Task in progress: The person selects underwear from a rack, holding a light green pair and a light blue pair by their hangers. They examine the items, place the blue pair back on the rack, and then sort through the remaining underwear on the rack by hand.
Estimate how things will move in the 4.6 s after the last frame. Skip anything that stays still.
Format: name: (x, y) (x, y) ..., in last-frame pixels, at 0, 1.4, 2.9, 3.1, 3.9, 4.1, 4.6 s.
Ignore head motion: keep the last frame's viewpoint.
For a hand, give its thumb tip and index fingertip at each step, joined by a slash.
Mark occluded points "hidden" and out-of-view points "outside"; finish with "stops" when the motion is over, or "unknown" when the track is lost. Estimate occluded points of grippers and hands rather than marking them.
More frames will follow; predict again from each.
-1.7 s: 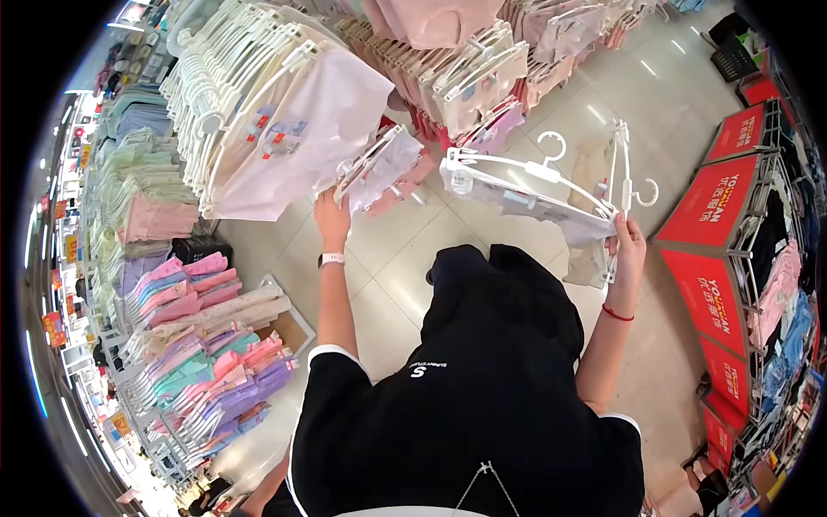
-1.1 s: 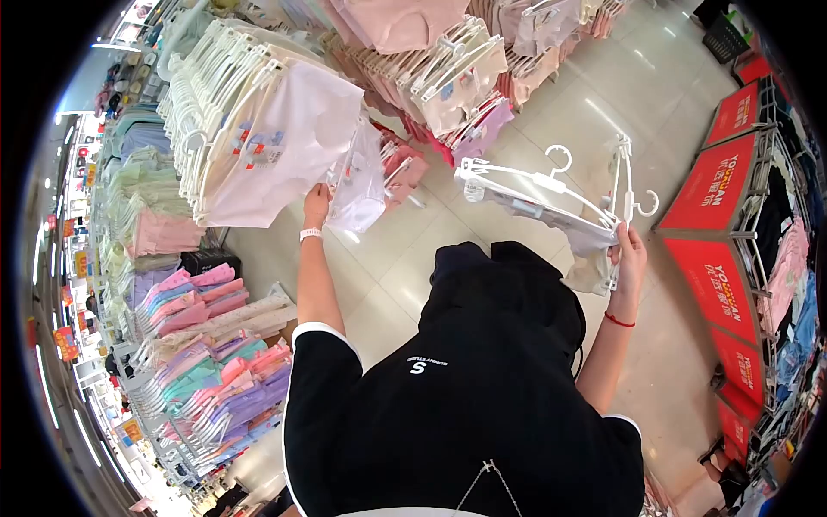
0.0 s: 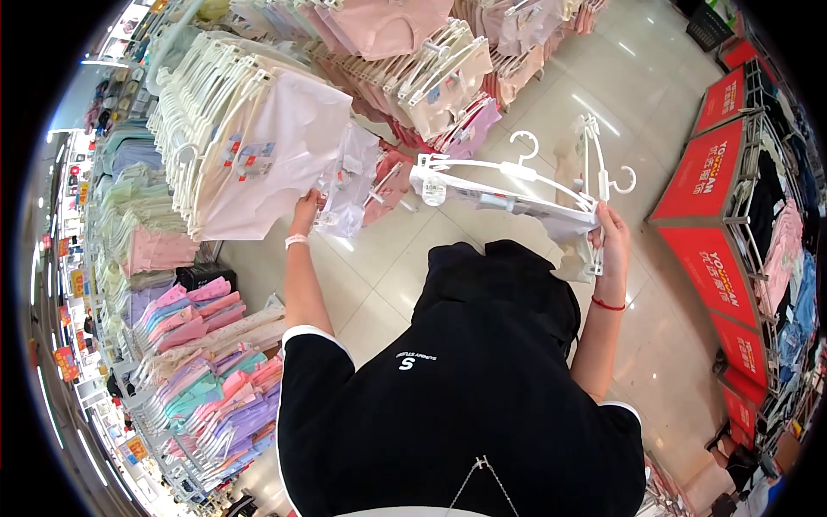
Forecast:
light green underwear on white hangers: (543, 207) (506, 186) (574, 203) (563, 203) (590, 189) (593, 163) (589, 58)
left hand: (314, 189)/(320, 195) (332, 196)/(333, 198) (330, 189)/(331, 188) (325, 189)/(325, 185) (420, 148)/(399, 127) (431, 111)/(410, 89) (528, 70)/(536, 75)
right hand: (603, 203)/(590, 210) (563, 182)/(542, 188) (607, 215)/(590, 212) (607, 218)/(589, 215) (633, 199)/(622, 197) (634, 176)/(629, 171) (627, 72)/(620, 65)

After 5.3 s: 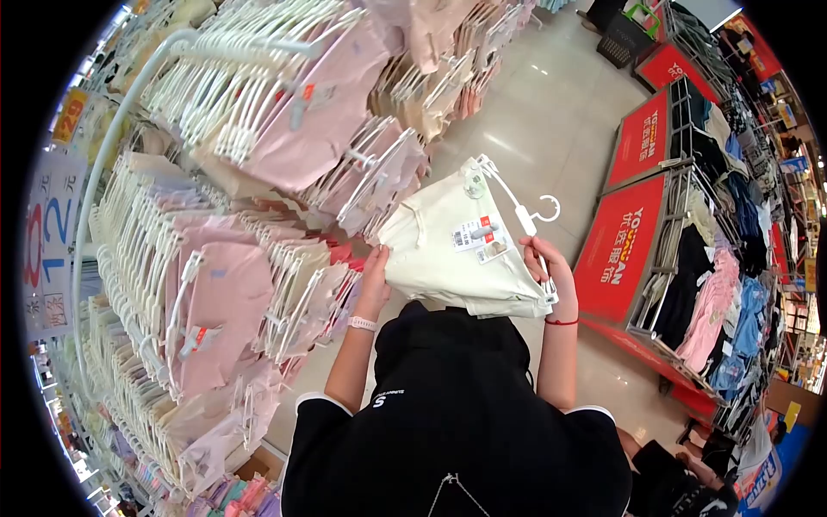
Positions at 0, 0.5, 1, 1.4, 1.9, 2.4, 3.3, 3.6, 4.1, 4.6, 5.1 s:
light green underwear on white hangers: (465, 246) (571, 180) (569, 118) (551, 82) (580, 71) (583, 68) (585, 71) (590, 73) (590, 65) (579, 69) (578, 74)
left hand: (386, 246)/(397, 240) (487, 188)/(492, 188) (493, 128)/(497, 131) (485, 98)/(488, 102) (453, 91)/(438, 81) (442, 95)/(436, 98) (442, 90)/(432, 97) (441, 90)/(425, 85) (521, 103)/(501, 83) (547, 81)/(535, 79) (534, 80)/(526, 85)
right hand: (537, 239)/(521, 244) (621, 186)/(611, 190) (620, 135)/(609, 135) (597, 89)/(587, 88) (596, 74)/(588, 75) (599, 71)/(591, 74) (600, 74)/(593, 75) (605, 76)/(597, 78) (606, 68)/(602, 72) (621, 62)/(620, 65) (618, 62)/(615, 67)

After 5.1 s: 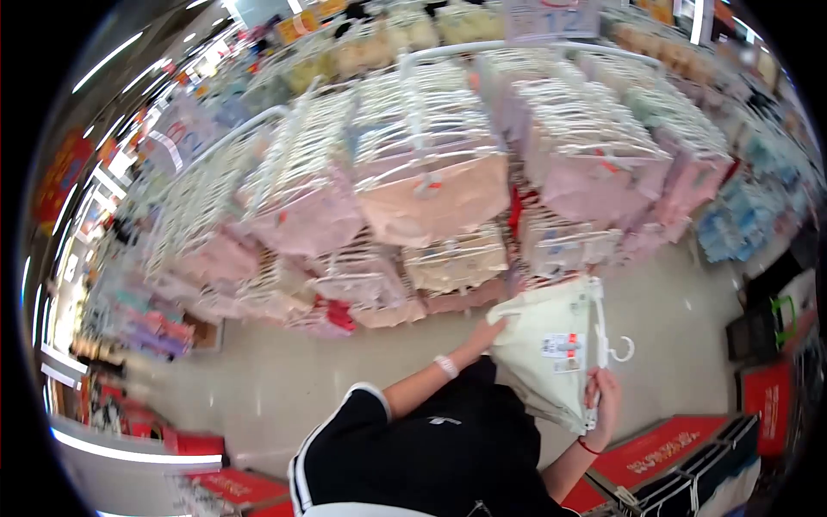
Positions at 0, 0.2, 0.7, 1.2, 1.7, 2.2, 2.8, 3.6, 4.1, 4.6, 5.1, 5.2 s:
light green underwear on white hangers: (549, 349) (555, 355) (597, 357) (676, 332) (705, 322) (741, 316) (748, 246) (725, 170) (700, 146) (659, 108) (610, 83) (606, 82)
left hand: (506, 320)/(508, 318) (509, 324)/(514, 324) (557, 317)/(556, 316) (640, 302)/(636, 307) (670, 295)/(665, 299) (711, 300)/(707, 305) (719, 237)/(716, 242) (708, 181)/(705, 186) (679, 152)/(675, 157) (645, 124)/(645, 129) (609, 103)/(611, 107) (606, 102)/(608, 106)
right hand: (603, 372)/(591, 374) (609, 379)/(598, 382) (644, 388)/(633, 389) (716, 350)/(707, 349) (738, 335)/(732, 335) (769, 320)/(765, 323) (771, 246)/(769, 250) (740, 159)/(741, 163) (712, 133)/(712, 137) (669, 93)/(669, 96) (617, 67)/(616, 70) (609, 66)/(608, 69)

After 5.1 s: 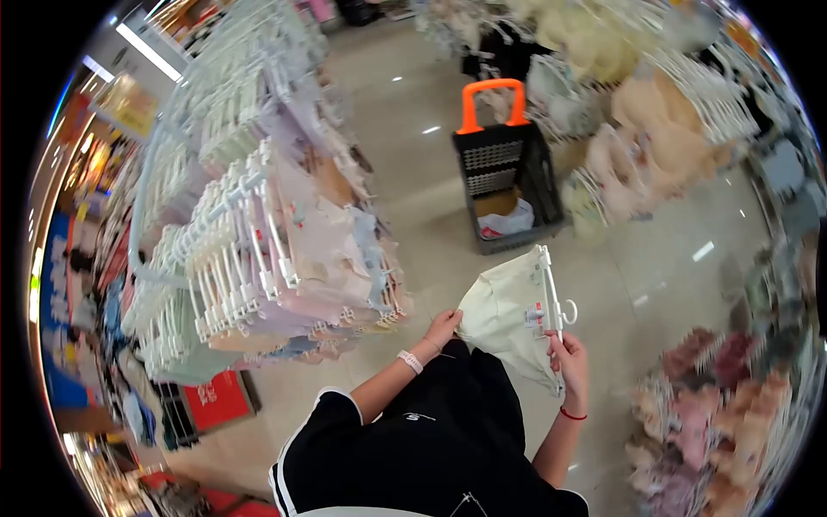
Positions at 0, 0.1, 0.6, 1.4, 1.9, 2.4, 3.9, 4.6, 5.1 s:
light green underwear on white hangers: (514, 317) (509, 302) (485, 228) (487, 184) (492, 181) (493, 157) (502, 165) stops
light blue underwear on a white hanger: (371, 256) (371, 256) (371, 256) (371, 256) (371, 256) (371, 256) (366, 300) (376, 291) (386, 275)
left hand: (459, 310)/(463, 317) (450, 300)/(454, 309) (426, 254)/(434, 259) (428, 235)/(432, 237) (418, 235)/(421, 237) (362, 263)/(354, 265) (333, 294)/(338, 298) (354, 284)/(355, 287) (360, 271)/(363, 273)
right hand: (555, 336)/(548, 335) (557, 311)/(550, 310) (526, 204)/(522, 212) (526, 144)/(523, 153) (522, 157)/(519, 169) (509, 148)/(503, 153) (519, 159)/(512, 162) (521, 157)/(515, 156) (524, 155)/(520, 154)

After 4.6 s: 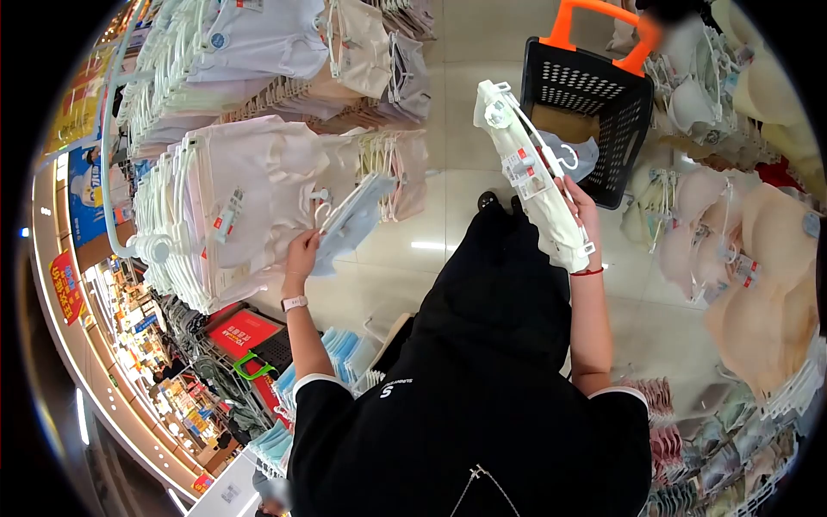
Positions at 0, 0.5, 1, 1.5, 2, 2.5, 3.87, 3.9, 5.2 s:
light green underwear on white hangers: (532, 176) (539, 178) (536, 186) (536, 182) (530, 189) (531, 196) (538, 185) (538, 185) (459, 49)
light blue underwear on a white hanger: (351, 222) (368, 206) (368, 196) (367, 195) (368, 189) (380, 177) (354, 190) (355, 189) hidden
left hand: (315, 235)/(320, 233) (326, 219)/(332, 217) (327, 212)/(337, 213) (320, 219)/(330, 218) (336, 211)/(344, 208) (342, 210)/(347, 205) (319, 212)/(320, 206) (318, 212)/(319, 205) (466, 48)/(482, 56)
right hand: (569, 178)/(555, 181) (574, 179)/(563, 184) (572, 186)/(563, 192) (574, 185)/(566, 190) (567, 191)/(556, 196) (567, 196)/(560, 203) (568, 184)/(559, 191) (568, 183)/(559, 190) (468, 14)/(452, 21)

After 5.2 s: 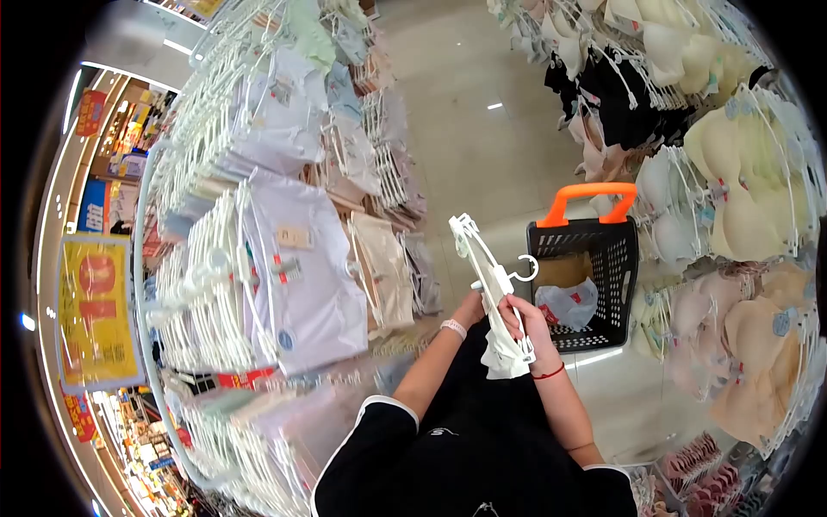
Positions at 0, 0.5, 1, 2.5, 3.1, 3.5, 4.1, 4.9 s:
light green underwear on white hangers: (495, 300) (505, 264) (485, 179) (432, 13) outside outside outside outside
left hand: (489, 276)/(502, 277) (470, 250)/(480, 252) (447, 198)/(453, 205) (401, 29)/(407, 34) (416, 2)/(422, 8) outside/(405, 2) (382, 14)/(384, 16) (427, 5)/(426, 8)
right hand: (512, 293)/(504, 309) (539, 255)/(531, 265) (516, 152)/(524, 161) outside outside outside outside outside

